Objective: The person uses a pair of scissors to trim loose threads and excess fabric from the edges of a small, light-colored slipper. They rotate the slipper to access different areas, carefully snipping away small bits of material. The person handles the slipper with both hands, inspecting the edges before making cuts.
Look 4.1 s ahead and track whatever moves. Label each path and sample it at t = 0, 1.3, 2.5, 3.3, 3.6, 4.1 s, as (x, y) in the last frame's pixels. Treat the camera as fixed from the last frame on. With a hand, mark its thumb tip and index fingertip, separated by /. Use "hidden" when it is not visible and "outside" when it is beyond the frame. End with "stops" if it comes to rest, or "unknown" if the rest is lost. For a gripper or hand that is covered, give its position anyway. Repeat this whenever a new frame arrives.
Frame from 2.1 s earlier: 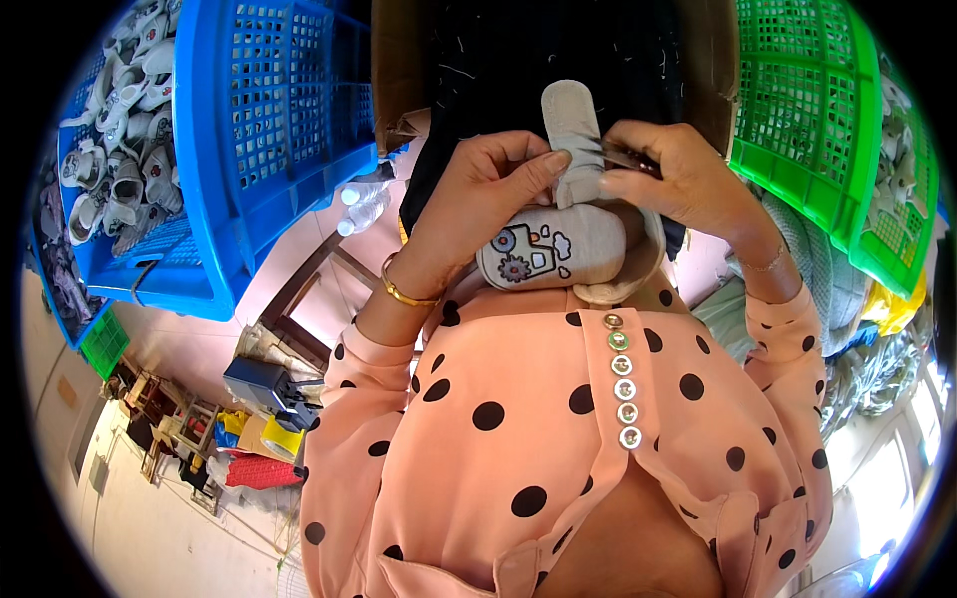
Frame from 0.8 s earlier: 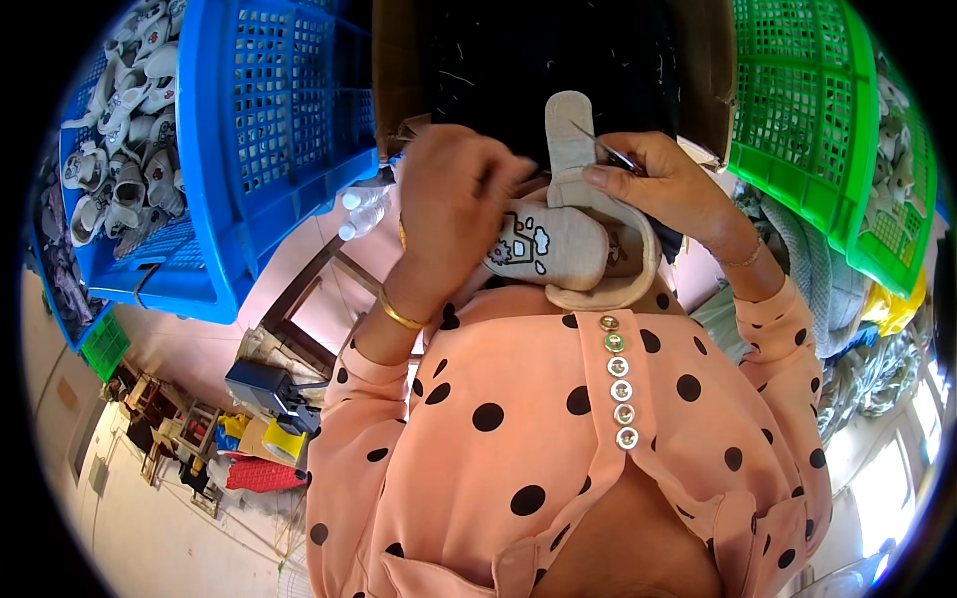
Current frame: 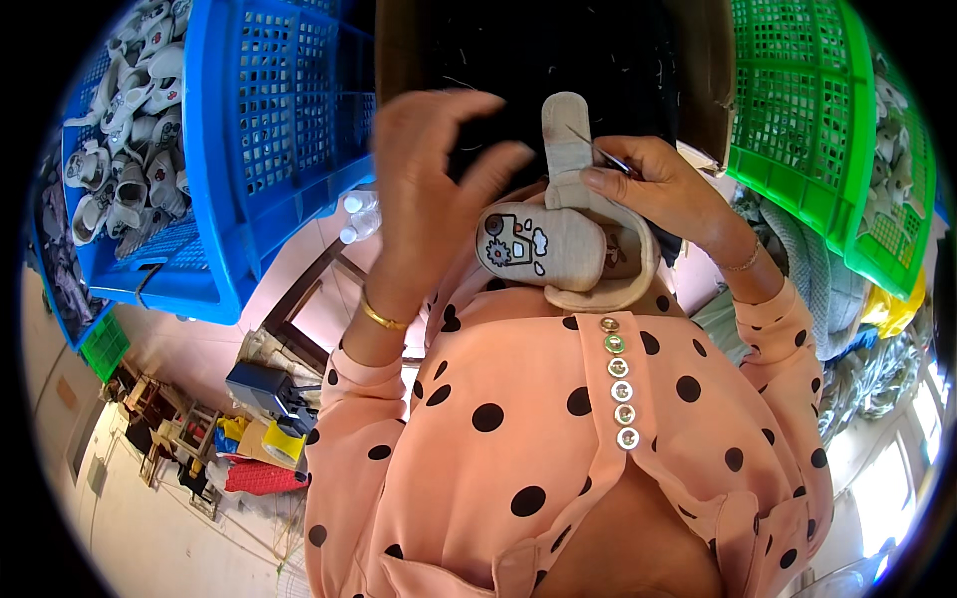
small light-colored slipper with tractor design: (568, 248) (578, 190) (579, 198) (571, 206) (579, 208) (585, 211)
small thread-snipping scissors: (613, 158) (656, 147) (638, 137) (636, 147) (630, 141) (622, 140)
left hand: (518, 147)/(499, 114) (518, 180)/(495, 172) (573, 151)/(584, 137) (585, 160)/(588, 148) (588, 160)/(593, 149) (593, 163)/(598, 154)
right hand: (580, 180)/(568, 171) (648, 163)/(648, 136) (638, 150)/(647, 150) (643, 164)/(678, 148) (652, 156)/(671, 142) (667, 163)/(665, 153)

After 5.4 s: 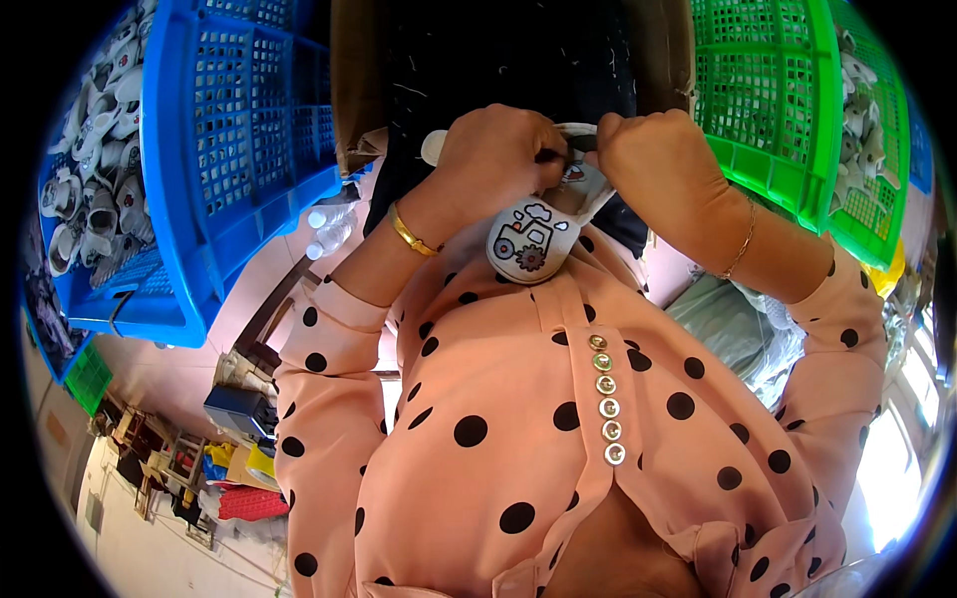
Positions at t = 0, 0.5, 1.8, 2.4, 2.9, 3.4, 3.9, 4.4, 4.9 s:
small light-colored slipper with tractor design: (547, 214) (548, 214) (551, 217) (552, 219) (550, 221) (551, 223) (554, 216) (573, 142) (579, 176)
small thread-snipping scissors: (585, 142) (578, 140) (581, 141) (583, 144) (587, 146) (585, 146) (609, 151) (649, 145) (619, 117)
left hand: (549, 168)/(556, 158) (557, 165)/(565, 154) (554, 165)/(563, 154) (549, 169)/(556, 156) (551, 173)/(556, 164) (551, 171)/(559, 161) (519, 82)/(507, 50) (513, 131)/(498, 69) (555, 131)/(559, 111)
right hand: (631, 162)/(629, 160) (622, 154)/(617, 156) (634, 152)/(630, 147) (628, 157)/(627, 160) (631, 160)/(631, 149) (621, 160)/(624, 159) (614, 169)/(642, 161) (618, 135)/(635, 128) (590, 136)/(597, 125)

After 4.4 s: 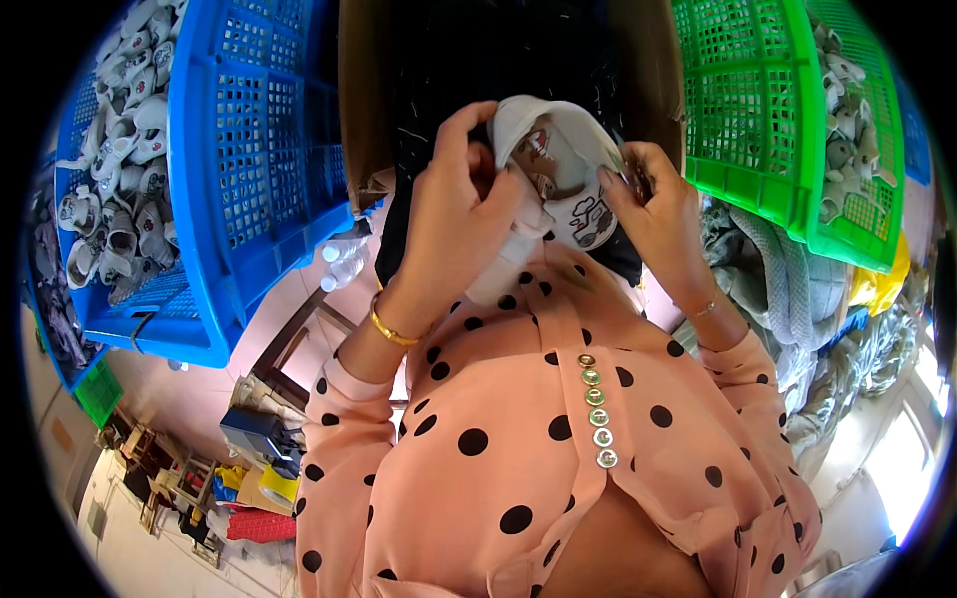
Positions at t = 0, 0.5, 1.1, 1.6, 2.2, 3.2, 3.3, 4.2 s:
small light-colored slipper with tractor design: (562, 179) (568, 211) (535, 272) (529, 280) (531, 281) (531, 275) stops
small thread-snipping scissors: (634, 176) (604, 152) (575, 225) (555, 227) (553, 228) (563, 212) (545, 221) (564, 221)
left hand: (506, 173)/(491, 114) (542, 172)/(545, 154) (501, 231)/(511, 222) (504, 238)/(516, 226) (509, 239)/(518, 228) (509, 236)/(517, 226) (520, 236)/(523, 225) (502, 233)/(515, 219)
right hand: (605, 169)/(620, 161) (578, 172)/(585, 161) (559, 254)/(604, 225) (546, 249)/(588, 231) (545, 247)/(585, 230) (537, 237)/(545, 210) (535, 238)/(541, 213) (549, 242)/(591, 224)

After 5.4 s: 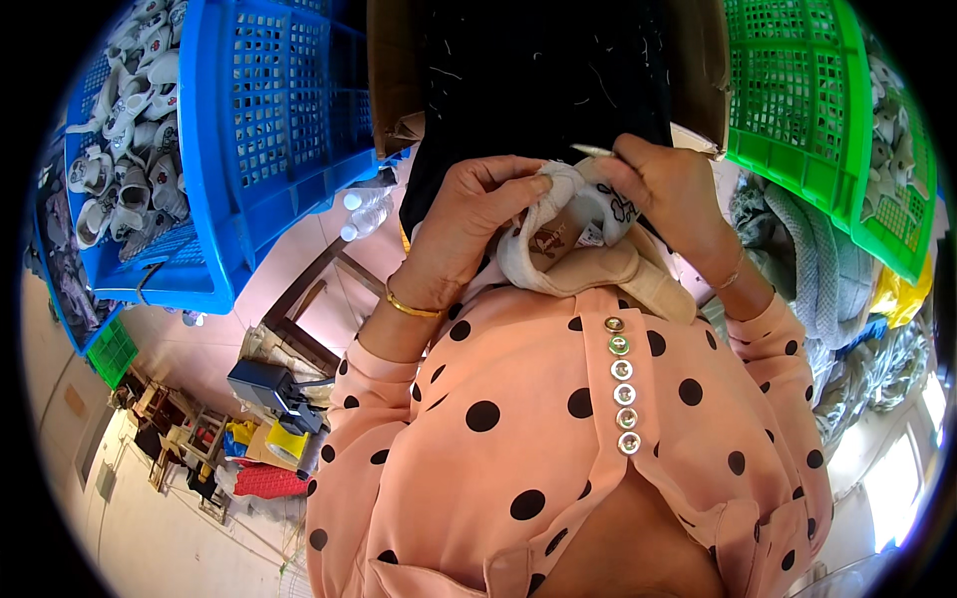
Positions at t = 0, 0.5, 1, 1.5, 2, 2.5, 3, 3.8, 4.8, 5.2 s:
small light-colored slipper with tractor design: (570, 224) (569, 232) (569, 221) (572, 228) (577, 180) (572, 181) (568, 180) (568, 180) (570, 180) (560, 186)
small thread-snipping scissors: (601, 155) (585, 172) (634, 151) (607, 186) (617, 125) (608, 133) (591, 144) (574, 141) (606, 131) (599, 157)
left hand: (544, 183)/(557, 170) (547, 190)/(561, 178) (539, 177)/(555, 169) (542, 174)/(560, 172) (557, 127)/(562, 118) (554, 141)/(548, 128) (555, 142)/(547, 126) (553, 141)/(545, 126) (547, 162)/(552, 156) (539, 166)/(546, 145)
right hand: (591, 171)/(624, 168) (576, 180)/(582, 159) (608, 183)/(648, 147) (615, 204)/(656, 179) (587, 145)/(602, 140) (586, 147)/(609, 132) (594, 159)/(636, 138) (597, 147)/(614, 144) (574, 147)/(587, 156) (572, 160)/(574, 160)

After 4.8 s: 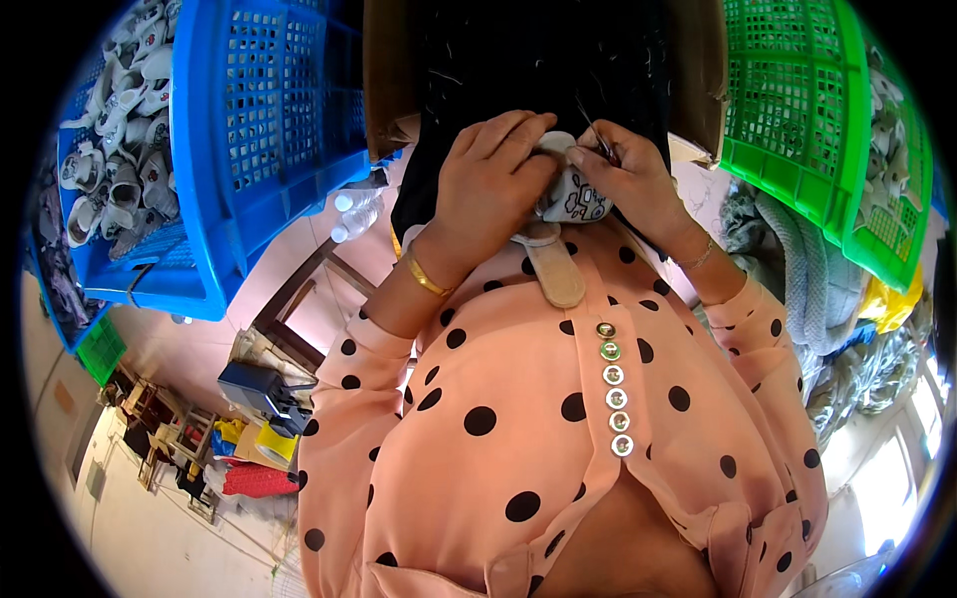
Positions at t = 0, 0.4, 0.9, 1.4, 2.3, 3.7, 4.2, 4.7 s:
small light-colored slipper with tractor design: (565, 188) (555, 195) (543, 194) (565, 187) (554, 189) (613, 42) (593, 8) (594, 34)
small thread-snipping scissors: (603, 141) (595, 167) (627, 143) (600, 162) (576, 165) (702, 63) (644, 95) (704, 122)
left hand: (543, 170)/(548, 165) (535, 174)/(543, 154) (524, 208)/(531, 190) (556, 188)/(549, 172) (542, 156)/(526, 165) (638, 128)/(626, 59) (623, 74)/(610, 19) (574, 96)/(565, 62)
right hand: (570, 156)/(583, 164) (568, 169)/(570, 169) (604, 146)/(606, 154) (590, 171)/(605, 172) (573, 178)/(613, 168) (644, 62)/(674, 41) (627, 98)/(659, 7) (673, 98)/(690, 15)

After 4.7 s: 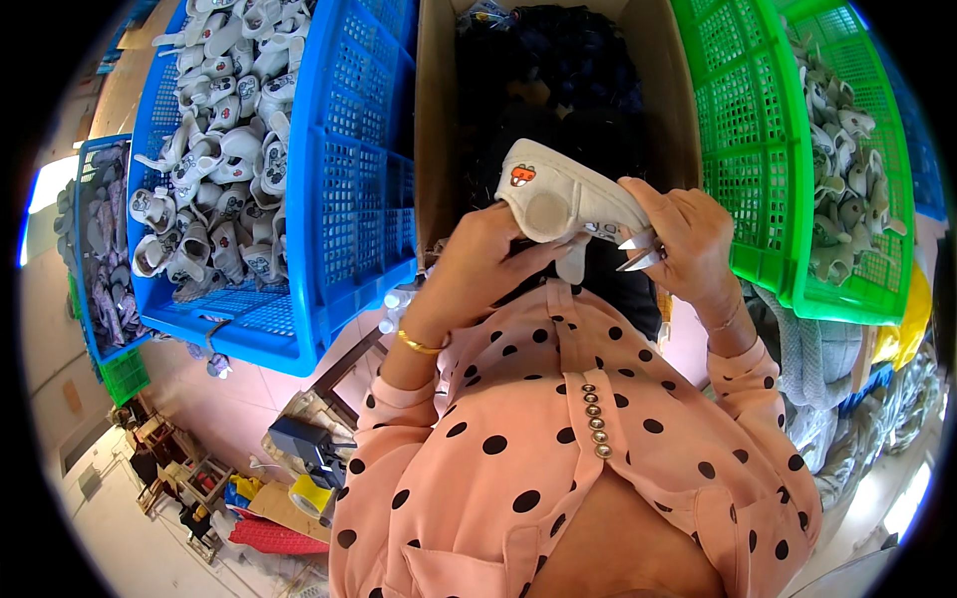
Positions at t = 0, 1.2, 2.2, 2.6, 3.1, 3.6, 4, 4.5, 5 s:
small light-colored slipper with tractor design: (571, 197) (575, 165) (589, 264) (592, 267) (595, 268) (596, 266) (591, 262) (585, 186) (571, 165)
small thread-snipping scissors: (643, 251) (664, 242) (646, 281) (655, 260) (606, 229) (591, 230) (643, 247) (659, 176) (643, 104)
left hand: (560, 242)/(555, 217) (491, 184)/(483, 163) (566, 239)/(562, 228) (568, 241)/(572, 231) (567, 234)/(566, 229) (563, 230)/(561, 226) (537, 257)/(526, 226) (539, 181)/(550, 182) (571, 222)/(556, 158)
right hand: (625, 236)/(630, 175) (638, 203)/(648, 149) (627, 290)/(636, 248) (635, 275)/(645, 241) (599, 233)/(630, 231) (598, 231)/(626, 231) (624, 267)/(632, 250) (602, 230)/(619, 135) (609, 109)/(604, 127)

